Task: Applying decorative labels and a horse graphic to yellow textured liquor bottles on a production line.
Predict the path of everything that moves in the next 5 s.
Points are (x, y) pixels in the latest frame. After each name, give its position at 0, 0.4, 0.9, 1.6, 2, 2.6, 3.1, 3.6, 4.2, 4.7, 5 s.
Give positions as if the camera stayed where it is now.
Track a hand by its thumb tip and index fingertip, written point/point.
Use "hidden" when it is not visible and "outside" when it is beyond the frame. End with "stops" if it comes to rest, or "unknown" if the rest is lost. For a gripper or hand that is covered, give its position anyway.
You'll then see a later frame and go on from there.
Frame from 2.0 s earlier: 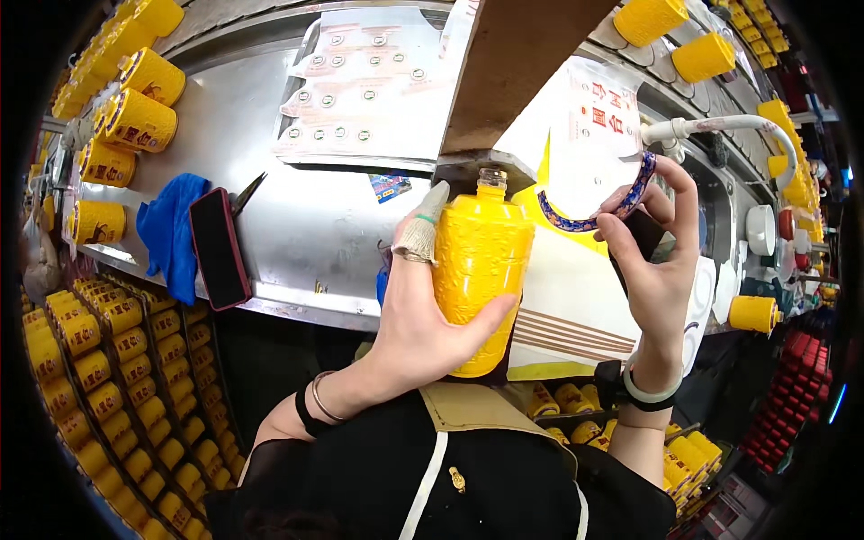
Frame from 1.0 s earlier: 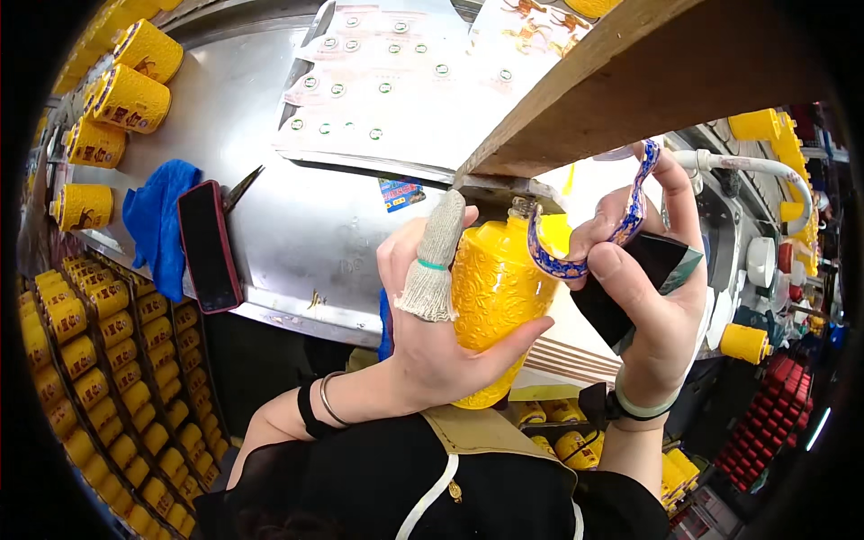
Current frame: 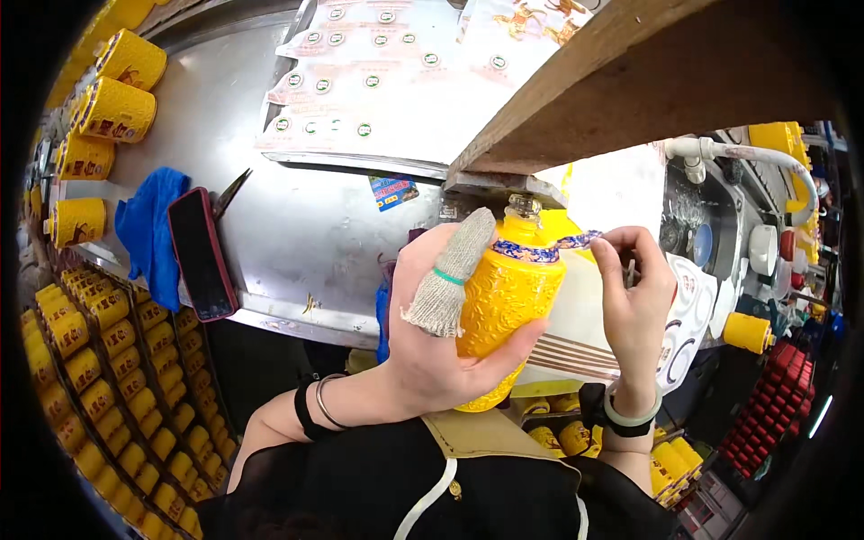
blue patterned curved decal strip: (543, 252) (523, 252) stops
black scraper card: (630, 270) (584, 326) (603, 314) (598, 324) (594, 324) (592, 325) (619, 319) (600, 321) (599, 323) (591, 321) (608, 322)
left hand: (527, 321)/(496, 239) (526, 322)/(508, 251) (493, 317)/(469, 235) (501, 339)/(478, 241) (518, 340)/(507, 252) (514, 333)/(500, 248) (503, 339)/(479, 242) (509, 341)/(484, 248) (516, 336)/(499, 259) (516, 339)/(496, 256) (501, 337)/(481, 244)
right hand: (597, 246)/(607, 243) (525, 298)/(541, 255) (561, 279)/(561, 260) (556, 284)/(554, 261) (545, 293)/(547, 260) (541, 290)/(545, 258) (567, 281)/(570, 253) (547, 289)/(552, 266) (545, 289)/(551, 263) (538, 290)/(546, 252) (561, 285)/(566, 251)

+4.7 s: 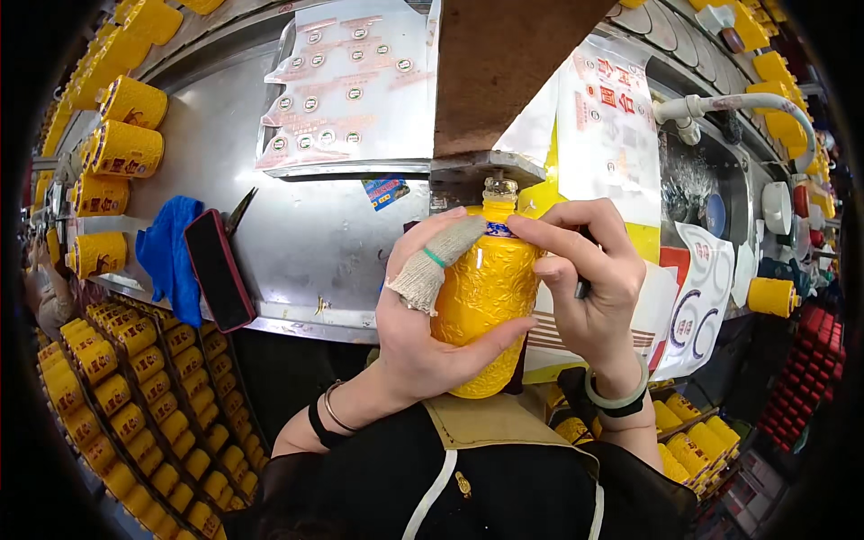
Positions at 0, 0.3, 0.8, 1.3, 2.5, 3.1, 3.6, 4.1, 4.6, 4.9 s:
blue patterned curved decal strip: (498, 229) (504, 232) (502, 232) (501, 232) (501, 232) (503, 232) (515, 233) (522, 229) (519, 225) (519, 223)
black scraper card: (582, 288) (601, 287) (588, 296) (588, 299) hidden hidden (587, 264) hidden hidden hidden
left hand: (512, 317)/(475, 234) (496, 316)/(461, 225) (490, 311)/(482, 243) (487, 311)/(476, 239) (486, 310)/(485, 247) (486, 310)/(490, 248) (454, 294)/(460, 222) (361, 220)/(440, 184) (364, 197)/(445, 191) (371, 201)/(443, 190)
right hand: (521, 262)/(526, 224) (545, 254)/(547, 221) (530, 274)/(527, 232) (533, 276)/(530, 232) (534, 274)/(523, 234) (529, 278)/(520, 233) (588, 265)/(557, 213) (477, 379)/(528, 270) (497, 350)/(530, 278) (501, 352)/(529, 280)

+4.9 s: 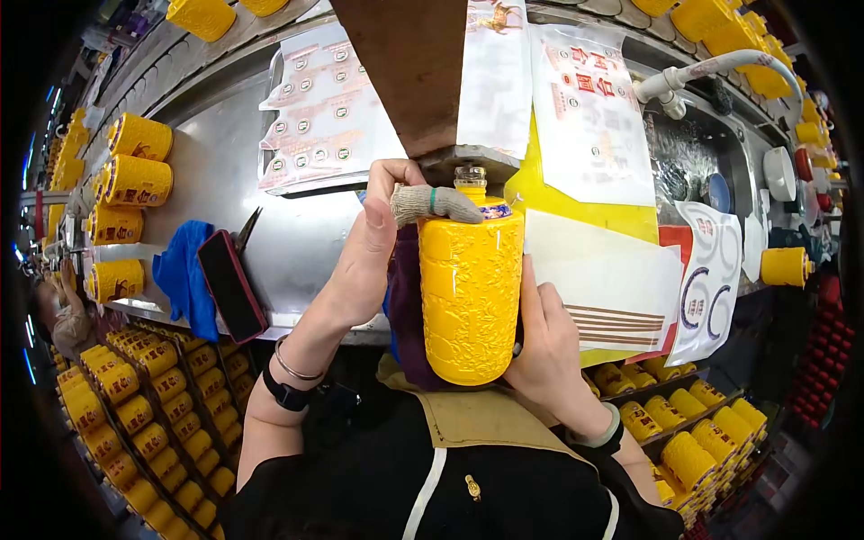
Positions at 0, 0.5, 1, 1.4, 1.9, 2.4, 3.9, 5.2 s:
black scraper card: hidden (518, 385) (511, 360) (512, 374) (515, 354) (511, 371) (513, 357) hidden
left hand: (348, 201)/(425, 190) (357, 199)/(425, 186) (379, 197)/(422, 192) (390, 198)/(434, 198) (386, 200)/(428, 190) (386, 199)/(432, 195) (405, 205)/(451, 198) (511, 243)/(496, 188)

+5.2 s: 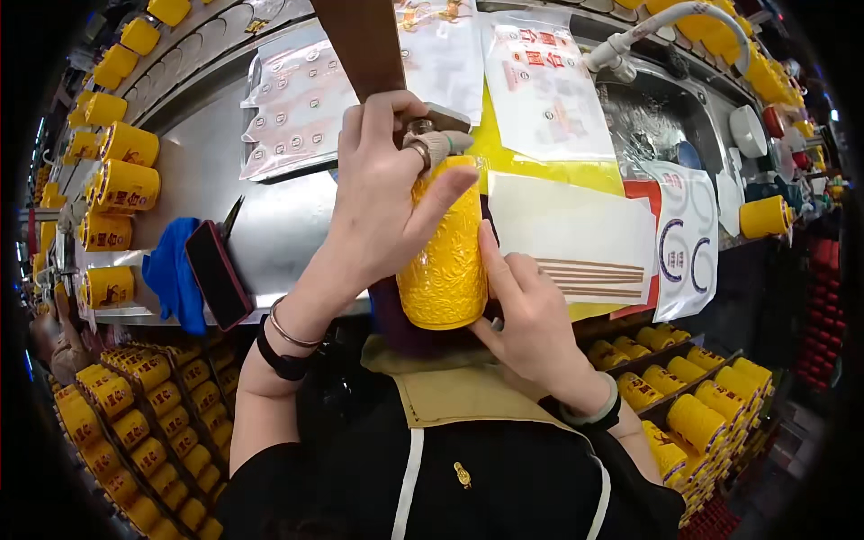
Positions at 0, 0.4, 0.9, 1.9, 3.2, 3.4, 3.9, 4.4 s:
black scraper card: hidden (573, 249) (575, 246) (545, 335) (545, 318) stops
thin gold decal strip: (587, 263) (587, 263) (547, 257) (459, 340) (465, 331) stops
left hand: (464, 186)/(448, 144) (452, 343)/(374, 226) (463, 315)/(391, 240) (420, 328)/(387, 254) (441, 329)/(427, 320) (440, 327)/(429, 319) (433, 329)/(433, 316) (431, 315)/(430, 312)
right hand: (476, 319)/(485, 232) (549, 249)/(565, 242) (548, 247)/(564, 242) (489, 326)/(489, 327) (493, 313)/(496, 310) stops

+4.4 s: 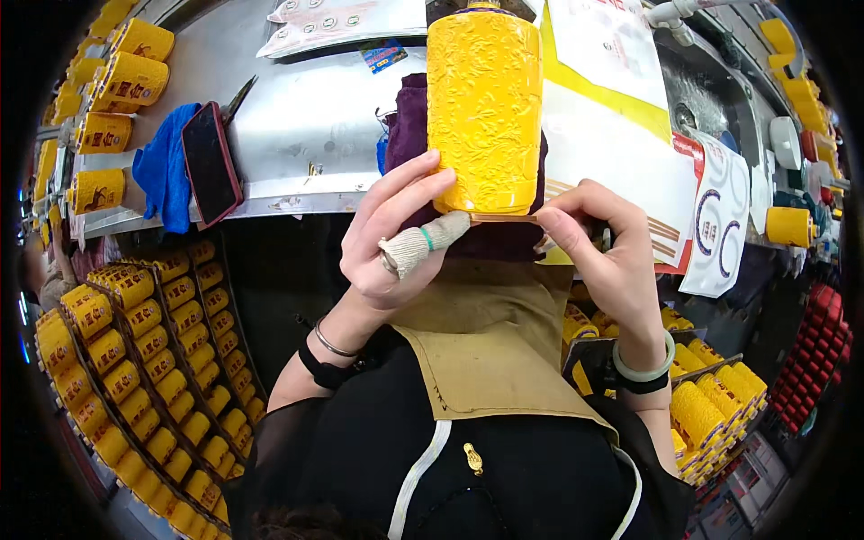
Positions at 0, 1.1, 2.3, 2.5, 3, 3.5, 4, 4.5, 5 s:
black scraper card: (601, 235) (611, 243) (606, 233) (609, 232) (602, 229) (597, 231) (589, 228) (593, 225) (582, 222)
thin gold decal strip: (518, 219) (517, 223) (507, 218) (516, 217) (505, 217) (500, 218) (497, 217) (495, 216) (506, 217)
left hand: (461, 214)/(463, 205) (461, 213)/(449, 188) (453, 213)/(454, 206) (467, 219)/(472, 209) (464, 218)/(464, 206) (467, 216)/(463, 201) (467, 215)/(470, 208) (468, 213)/(470, 204) (476, 221)/(486, 210)
right hand: (543, 219)/(544, 220) (551, 225)/(557, 228) (549, 217)/(555, 223) (552, 214)/(560, 220) (545, 214)/(553, 218) (539, 215)/(547, 219) (528, 212)/(541, 219) (534, 210)/(546, 216) (531, 196)/(535, 202)

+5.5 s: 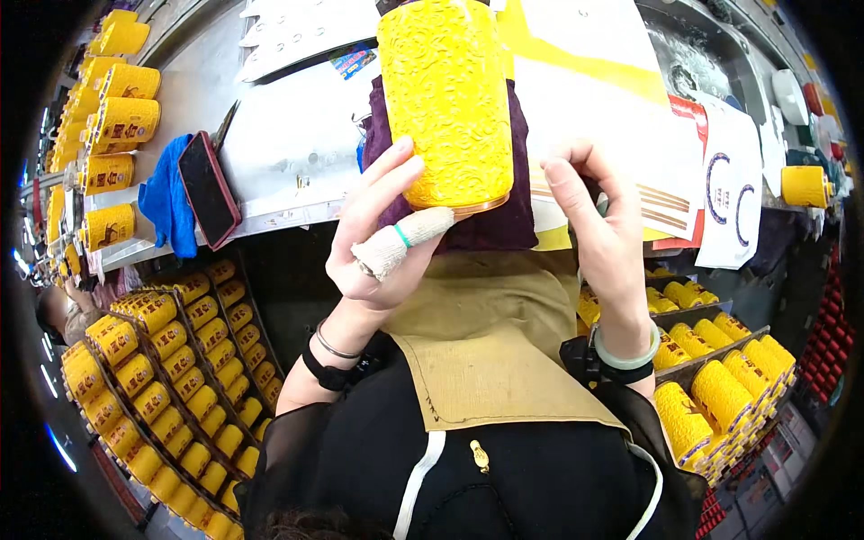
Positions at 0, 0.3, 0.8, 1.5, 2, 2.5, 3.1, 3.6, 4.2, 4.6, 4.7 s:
blue patterned curved decal strip: hidden hidden hidden (433, 4) (436, 7) (437, 15) (443, 21) (435, 18) (437, 5) stops
black scraper card: (597, 198) (538, 214) (562, 204) (575, 192) (595, 163) (605, 94) hidden hidden hidden hidden hidden
thin gold decal strip: (478, 208) (491, 204) (474, 210) (470, 211) (466, 211) (455, 216) (458, 220) (457, 221) (462, 212) stops
red Chinese character decal: hidden hidden hidden hidden hidden hidden outside (612, 27) (658, 28) (675, 42) (668, 23)
left hand: (452, 209)/(440, 196) (443, 213)/(436, 207) (443, 215)/(449, 202) (468, 219)/(484, 197) (473, 193)/(431, 111) (374, 102)/(345, 46) (400, 93)/(379, 47) (395, 91)/(376, 46) (363, 137)/(359, 89) (410, 224)/(383, 175) (427, 241)/(404, 197)
right hand: (541, 172)/(541, 177) (466, 211)/(507, 185) (490, 189)/(510, 176) (520, 162)/(521, 165) (540, 141)/(544, 140) (557, 75)/(560, 69) (607, 3)/outside (623, 12)/(635, 16) (656, 18)/(659, 26) (672, 40)/(679, 44) (671, 25)/(678, 29)

